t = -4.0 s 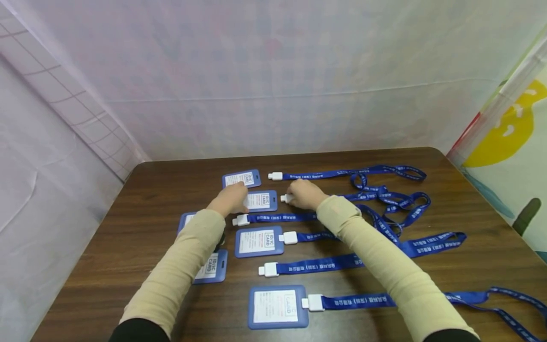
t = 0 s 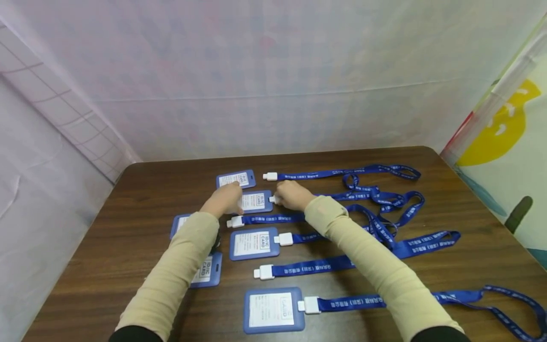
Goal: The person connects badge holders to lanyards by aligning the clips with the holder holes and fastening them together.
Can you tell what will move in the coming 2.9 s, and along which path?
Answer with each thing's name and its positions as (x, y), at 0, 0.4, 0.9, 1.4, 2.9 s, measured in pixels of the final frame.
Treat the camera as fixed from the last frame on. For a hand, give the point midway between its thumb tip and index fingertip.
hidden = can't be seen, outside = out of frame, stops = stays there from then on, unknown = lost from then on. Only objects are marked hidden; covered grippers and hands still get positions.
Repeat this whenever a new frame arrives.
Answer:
left hand: (239, 209) (239, 208) (239, 209) (240, 208) (231, 193)
right hand: (278, 200) (278, 201) (278, 200) (276, 201) (277, 188)

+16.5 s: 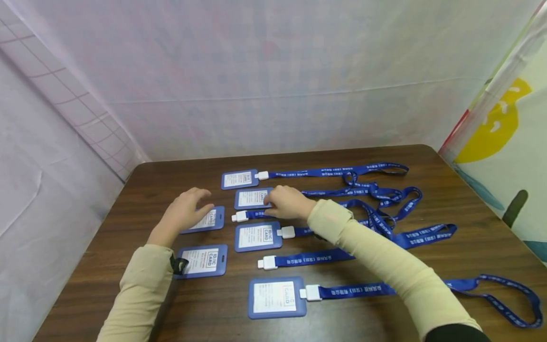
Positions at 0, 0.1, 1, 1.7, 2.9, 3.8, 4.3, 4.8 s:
blue lanyard with white clip: (344, 204) (344, 204) (335, 207) stops
left hand: (210, 200) (211, 200) (211, 200) (206, 204) (203, 219) stops
right hand: (263, 210) (258, 210) (243, 216) (243, 217) stops

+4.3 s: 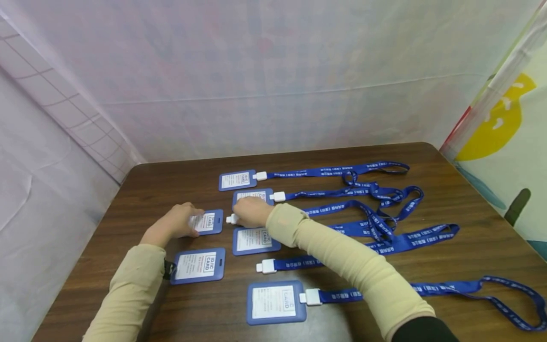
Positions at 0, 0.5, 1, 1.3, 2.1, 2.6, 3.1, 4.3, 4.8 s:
right hand: (238, 220) (237, 220) (235, 220) (234, 220) (230, 220) (230, 220) (229, 221) (243, 219) (257, 226)

